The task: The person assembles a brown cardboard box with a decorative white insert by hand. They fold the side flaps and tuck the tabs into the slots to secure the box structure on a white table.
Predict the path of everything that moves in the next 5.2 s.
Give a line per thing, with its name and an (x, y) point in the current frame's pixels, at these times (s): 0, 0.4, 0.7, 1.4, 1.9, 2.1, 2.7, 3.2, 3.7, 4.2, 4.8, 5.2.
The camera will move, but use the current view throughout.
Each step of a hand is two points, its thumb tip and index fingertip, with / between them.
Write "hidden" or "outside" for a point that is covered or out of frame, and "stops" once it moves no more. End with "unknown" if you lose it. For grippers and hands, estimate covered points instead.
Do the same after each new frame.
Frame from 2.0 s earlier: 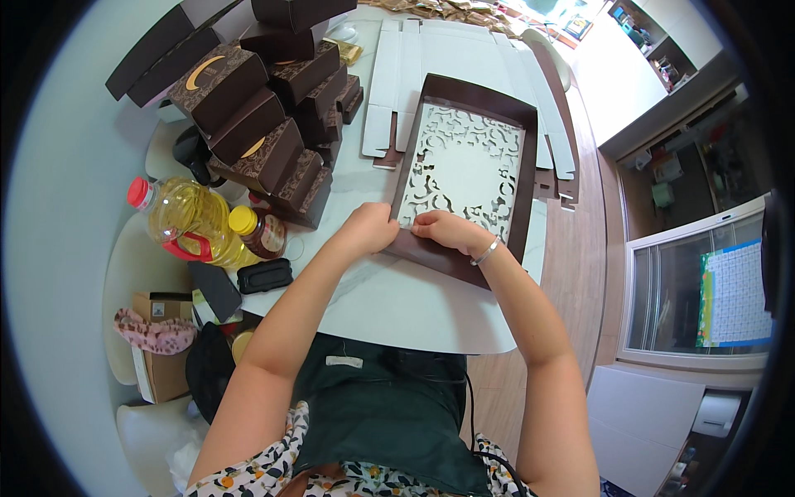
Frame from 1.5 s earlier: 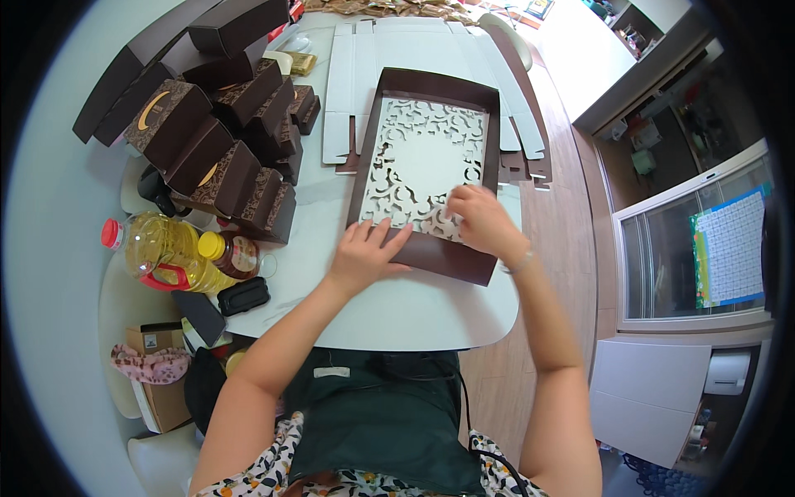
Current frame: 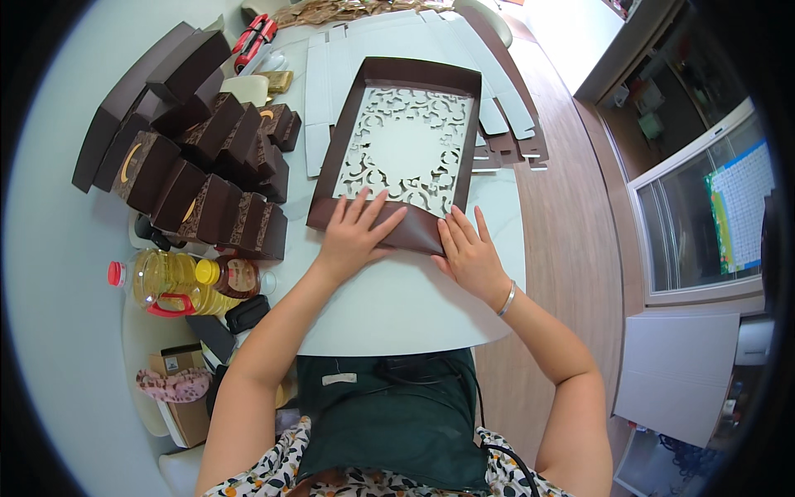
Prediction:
brown cardboard box with white cut-out panel: (405, 148) (402, 148) (403, 147) (403, 152) (407, 159) (406, 160) (408, 159) (413, 158) stops
left hand: (390, 252)/(401, 208) (392, 250)/(403, 208) (389, 252)/(403, 214) (385, 259)/(401, 224) (377, 244)/(398, 239) (375, 245)/(397, 238) (383, 267)/(398, 231) (387, 270)/(405, 230) (393, 266)/(408, 227) (410, 266)/(419, 227) (430, 270)/(433, 229) (433, 271)/(432, 230)
right hand: (435, 257)/(441, 220) (406, 237)/(425, 219) (402, 205)/(405, 216) (406, 243)/(392, 244) (396, 244)/(376, 246) (391, 239)/(372, 241) (465, 254)/(445, 252) (465, 252)/(443, 238) (466, 235)/(456, 245) (462, 238)/(456, 241) (483, 236)/(475, 238) (478, 230)/(470, 219)

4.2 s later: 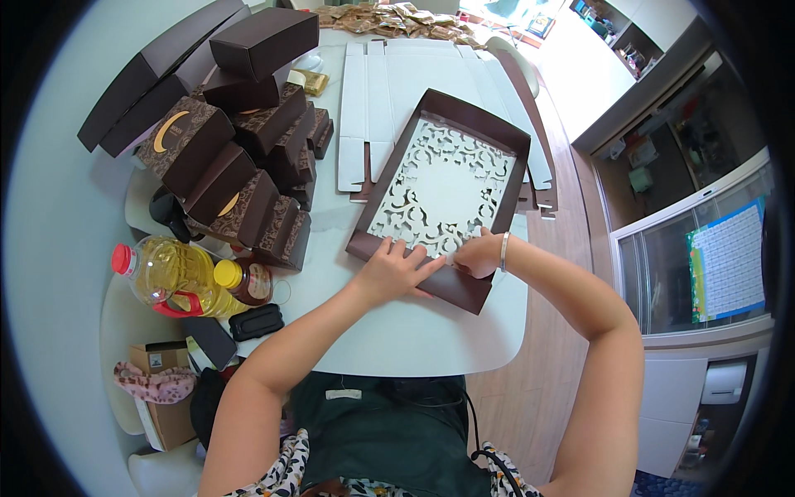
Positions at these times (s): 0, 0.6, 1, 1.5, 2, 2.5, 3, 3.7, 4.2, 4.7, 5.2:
left hand: (425, 293)/(443, 258) (442, 298)/(452, 261) (445, 299)/(451, 262) (446, 301)/(452, 265) (447, 302)/(450, 264) (437, 301)/(443, 263) (438, 300)/(434, 258) (439, 288)/(426, 259) (408, 292)/(409, 271) (392, 294)/(394, 273) (391, 294)/(390, 274)
right hand: (474, 272)/(465, 273) (491, 273)/(482, 272) (486, 266)/(478, 254) (484, 254)/(471, 219) (497, 258)/(508, 242) (487, 272)/(492, 253) (480, 306)/(486, 274) (457, 285)/(459, 269) (459, 290)/(459, 283) (390, 263)/(387, 264) (372, 259)/(370, 263)

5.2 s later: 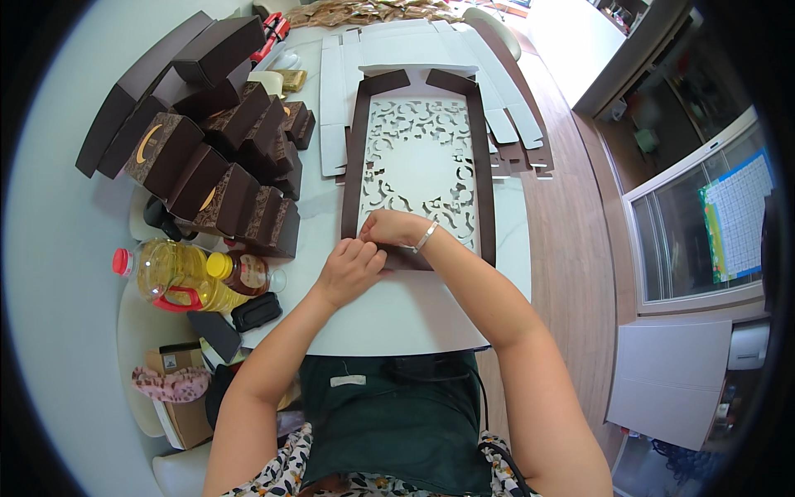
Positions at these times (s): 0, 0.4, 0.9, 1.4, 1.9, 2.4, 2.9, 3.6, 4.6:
brown cardboard box with white cut-out panel: (419, 168) (421, 171) (428, 180) (425, 185) (427, 187) (428, 188) (425, 187) (431, 186) (425, 188)
left hand: (386, 272)/(380, 251) (390, 277)/(385, 260) (379, 273)/(362, 243) (374, 276)/(338, 228) (366, 272)/(337, 235) (366, 226)/(354, 217) (350, 234)/(341, 222) (367, 294)/(375, 240) (375, 292)/(366, 252)
right hand: (365, 239)/(363, 244) (370, 246)/(371, 251) (362, 257)/(356, 255) (352, 250)/(357, 252) (361, 266)/(361, 267) (360, 273)/(363, 268) (354, 271)/(354, 268) (355, 267)/(353, 264) (379, 253)/(378, 266)

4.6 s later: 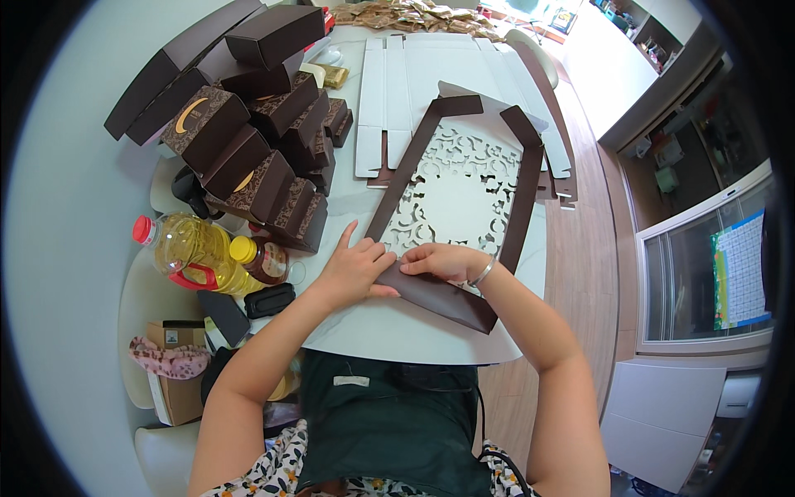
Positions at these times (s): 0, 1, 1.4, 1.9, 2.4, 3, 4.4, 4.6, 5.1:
brown cardboard box with white cut-out panel: (455, 204) (453, 210) (456, 227) (477, 240) (476, 239) (481, 244) (481, 242) (483, 242) (486, 263)
left hand: (393, 298)/(389, 258) (373, 258)/(337, 236) (381, 228)/(344, 198) (374, 232)/(369, 204) (365, 229)/(364, 209) (390, 233)/(371, 206) (408, 227)/(371, 193) (410, 232)/(364, 198) (425, 221)/(401, 187)
right hand: (401, 261)/(399, 273) (391, 277)/(389, 275) (362, 265)/(356, 249) (366, 238)/(363, 219) (364, 225)/(365, 222) (379, 236)/(371, 224) (420, 319)/(419, 310) (409, 322)/(421, 284) (396, 340)/(417, 293)

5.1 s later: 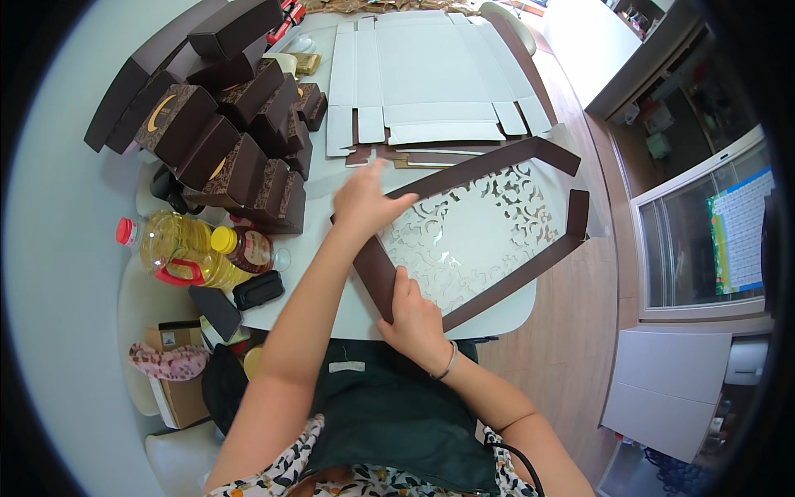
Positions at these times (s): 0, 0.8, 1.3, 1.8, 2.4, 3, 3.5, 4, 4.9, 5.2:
brown cardboard box with white cut-out panel: (472, 231) (463, 116) (462, 131) (463, 133) (464, 126) (459, 134) (456, 131) (457, 129) (455, 133) (462, 139)
left hand: (405, 194)/(378, 163) (379, 160)/(376, 155) (389, 216)/(375, 191) (384, 224)/(377, 200) (395, 243)/(382, 195) (395, 246)/(375, 193) (396, 248)/(376, 195) (397, 251)/(378, 199) (389, 248)/(359, 195) (387, 247)/(363, 213)
right hand: (387, 318)/(404, 268) (474, 264)/(458, 247) (478, 261)/(471, 248) (441, 261)/(445, 250) (448, 252)/(453, 244) (453, 256)/(457, 251) (454, 269)/(459, 249) (485, 247)/(493, 234) (475, 235)/(489, 222) (476, 245)/(492, 233)

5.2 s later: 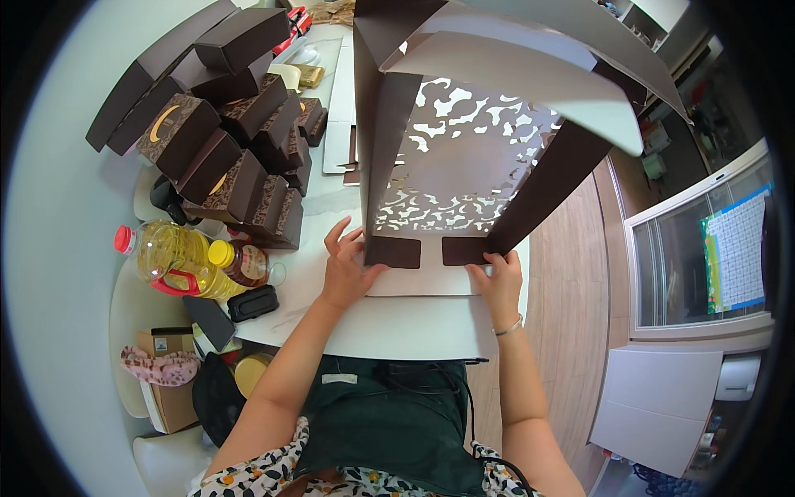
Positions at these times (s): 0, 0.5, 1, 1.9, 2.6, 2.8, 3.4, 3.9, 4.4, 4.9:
brown cardboard box with white cut-out panel: (462, 163) (450, 142) (457, 156) (458, 152) (452, 122) (451, 119) (454, 127) (451, 122) (444, 136) (433, 131)
left hand: (383, 266)/(362, 233) (388, 261)/(363, 227) (387, 261)/(361, 243) (387, 265)/(389, 259) (396, 268)/(400, 250) (391, 265)/(400, 249) (408, 250)/(404, 229) (415, 224)/(412, 215) (419, 193)/(409, 194) (415, 172)/(408, 180)
right hand: (471, 267)/(487, 256) (474, 271)/(489, 265) (472, 267)/(485, 267) (473, 261)/(485, 259) (468, 249)/(480, 250) (464, 246)/(473, 250) (472, 255)/(476, 249) (476, 234)/(481, 232) (468, 221)/(475, 198) (493, 215)/(504, 174)

